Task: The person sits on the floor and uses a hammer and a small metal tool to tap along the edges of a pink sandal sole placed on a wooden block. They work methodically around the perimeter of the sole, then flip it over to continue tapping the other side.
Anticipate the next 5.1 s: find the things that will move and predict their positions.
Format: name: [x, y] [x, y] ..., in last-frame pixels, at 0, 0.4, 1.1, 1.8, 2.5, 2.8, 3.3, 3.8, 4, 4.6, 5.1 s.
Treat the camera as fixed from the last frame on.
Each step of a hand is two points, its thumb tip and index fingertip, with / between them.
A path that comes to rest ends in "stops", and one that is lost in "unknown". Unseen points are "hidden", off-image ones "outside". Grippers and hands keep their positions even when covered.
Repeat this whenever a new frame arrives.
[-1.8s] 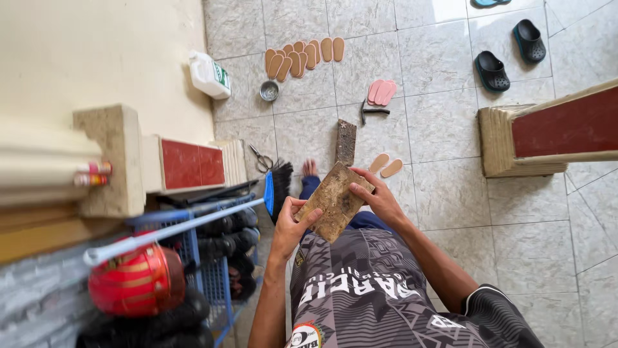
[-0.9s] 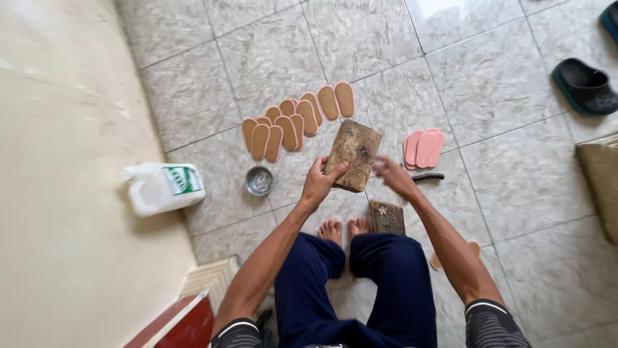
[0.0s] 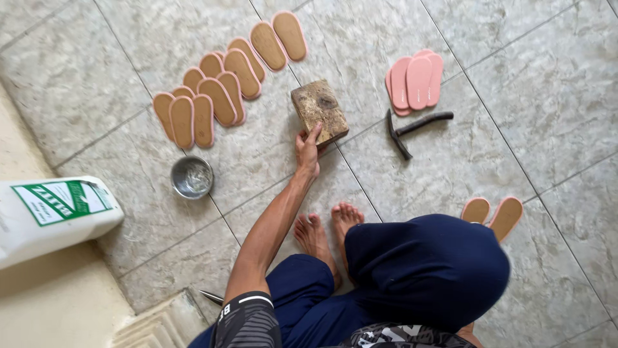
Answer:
worn wooden block: [320, 113] [343, 134] [384, 116] [367, 153] [332, 165] [336, 172] [337, 157] [349, 174] [350, 175] [345, 175] [336, 174]
low wooden stool with flower mark: [441, 285] [468, 330] [464, 321] [464, 321] hidden hidden hidden hidden hidden hidden hidden
left hand: [321, 118]/[312, 118] [330, 151]/[325, 126] [354, 135]/[365, 126] [334, 154]/[325, 126] [329, 207]/[302, 167] [313, 169]/[305, 138] [316, 141]/[313, 127] [336, 182]/[327, 191] [339, 158]/[327, 150] [333, 168]/[315, 147] [335, 159]/[319, 141]
right hand: [439, 246]/[445, 230] [442, 273]/[444, 259] [498, 238]/[487, 234] [402, 163]/[397, 138] [369, 180]/[352, 143] [377, 184]/[351, 150] [385, 154]/[364, 140] [368, 148]/[356, 135] [400, 138]/[393, 130] [373, 150]/[369, 149] [344, 186]/[348, 189]

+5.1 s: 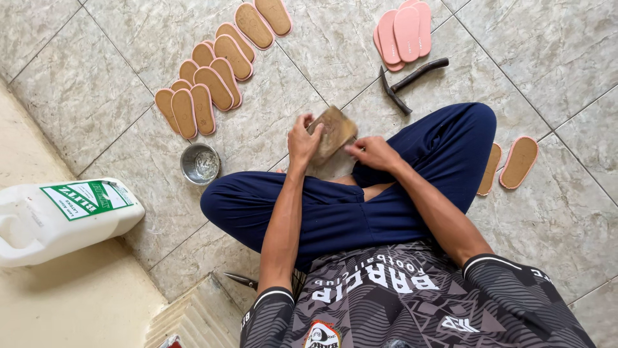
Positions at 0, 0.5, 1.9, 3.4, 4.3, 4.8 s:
worn wooden block: [330, 134] [332, 142] [341, 140] [347, 122] [335, 141] [338, 142]
left hand: [327, 119]/[309, 105] [325, 125]/[316, 116] [342, 145]/[334, 109] [348, 148]/[323, 123] [348, 117]/[337, 99] [337, 126]/[329, 118]
right hand: [340, 146]/[346, 150] [353, 132]/[355, 126] [348, 132]/[358, 118] [376, 117]/[375, 88] [363, 131]/[365, 117] [351, 130]/[360, 122]

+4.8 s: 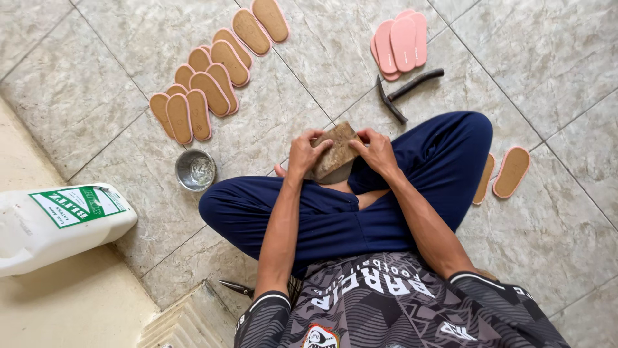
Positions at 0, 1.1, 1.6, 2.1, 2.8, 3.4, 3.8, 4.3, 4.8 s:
dark metal hammer: [403, 90] [403, 90] [403, 90] [409, 89] [413, 92] [401, 101] [399, 94] [372, 86] [371, 91]
tan sandal sole with pink edge: [270, 19] [270, 19] [270, 19] [273, 15] [318, 86] [336, 124] [343, 131] [350, 136] [351, 138]
tan sandal sole with pink edge: [251, 32] [251, 32] [251, 32] [252, 20] [322, 119] stops
left hand: [332, 134]/[325, 126] [291, 104]/[289, 102] [297, 104]/[294, 99] [294, 32]/[273, 7] [307, 90]/[309, 46] [331, 115]/[327, 108] [347, 124]/[341, 116] [355, 122]/[352, 117] [354, 123]/[350, 117]
right hand: [347, 139]/[355, 131] [338, 128]/[348, 116] [370, 104]/[376, 98] [380, 100]/[405, 91] [405, 80]/[396, 94] [373, 102]/[371, 112] [372, 115]/[398, 101] [362, 118]/[383, 90] [361, 126]/[383, 87]

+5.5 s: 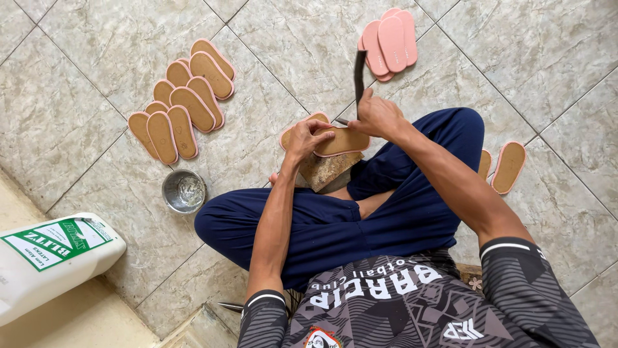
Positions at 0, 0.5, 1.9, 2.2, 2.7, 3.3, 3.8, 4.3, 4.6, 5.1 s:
dark metal hammer: [360, 89] [356, 106] [355, 103] [365, 106] [353, 106] [349, 101] [356, 104] [345, 101] stops
tan sandal sole with pink edge: [340, 141] [339, 144] [343, 146] [346, 147] [345, 148] stops
right hand: [348, 125]/[372, 97] [347, 135]/[368, 117] [348, 134]/[368, 113] [355, 135]/[378, 106] [348, 136]/[368, 102] [344, 131]/[363, 100] [349, 132]/[365, 98] [342, 131]/[358, 101] [349, 134]/[364, 107] [347, 132]/[363, 106]

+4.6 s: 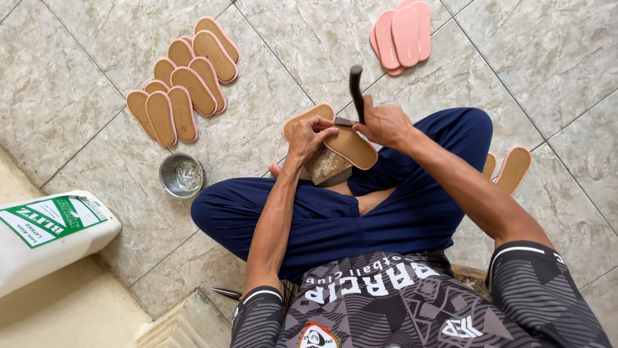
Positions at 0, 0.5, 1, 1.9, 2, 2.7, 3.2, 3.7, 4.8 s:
dark metal hammer: [357, 99] [356, 94] [370, 91] [369, 93] [368, 93] [376, 102] [359, 93] [367, 94] [356, 96]
right hand: [353, 128]/[370, 100] [351, 125]/[370, 99] [358, 122]/[378, 96] [359, 123]/[381, 94] [357, 124]/[382, 89] [352, 127]/[381, 105] [356, 132]/[375, 100] [352, 127]/[378, 97] [355, 131]/[373, 101]

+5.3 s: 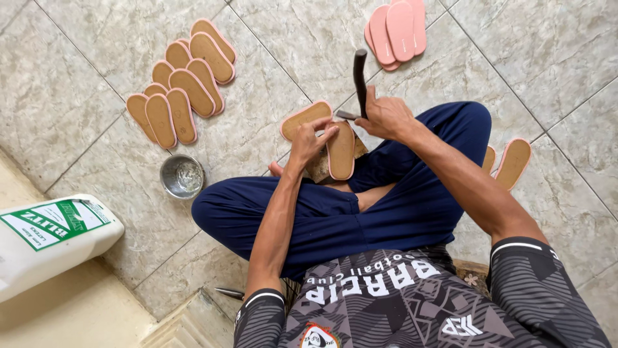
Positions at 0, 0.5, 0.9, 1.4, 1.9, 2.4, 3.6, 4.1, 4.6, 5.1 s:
dark metal hammer: [360, 88] [352, 98] [357, 91] [350, 93] [366, 90] [355, 92] [354, 105] [359, 88] [360, 103] [356, 89]
right hand: [357, 123]/[375, 83] [354, 127]/[364, 92] [353, 124]/[369, 90] [354, 128]/[368, 90] [358, 123]/[378, 85] [355, 127]/[371, 96] [356, 127]/[363, 96] [357, 125]/[376, 86] stops

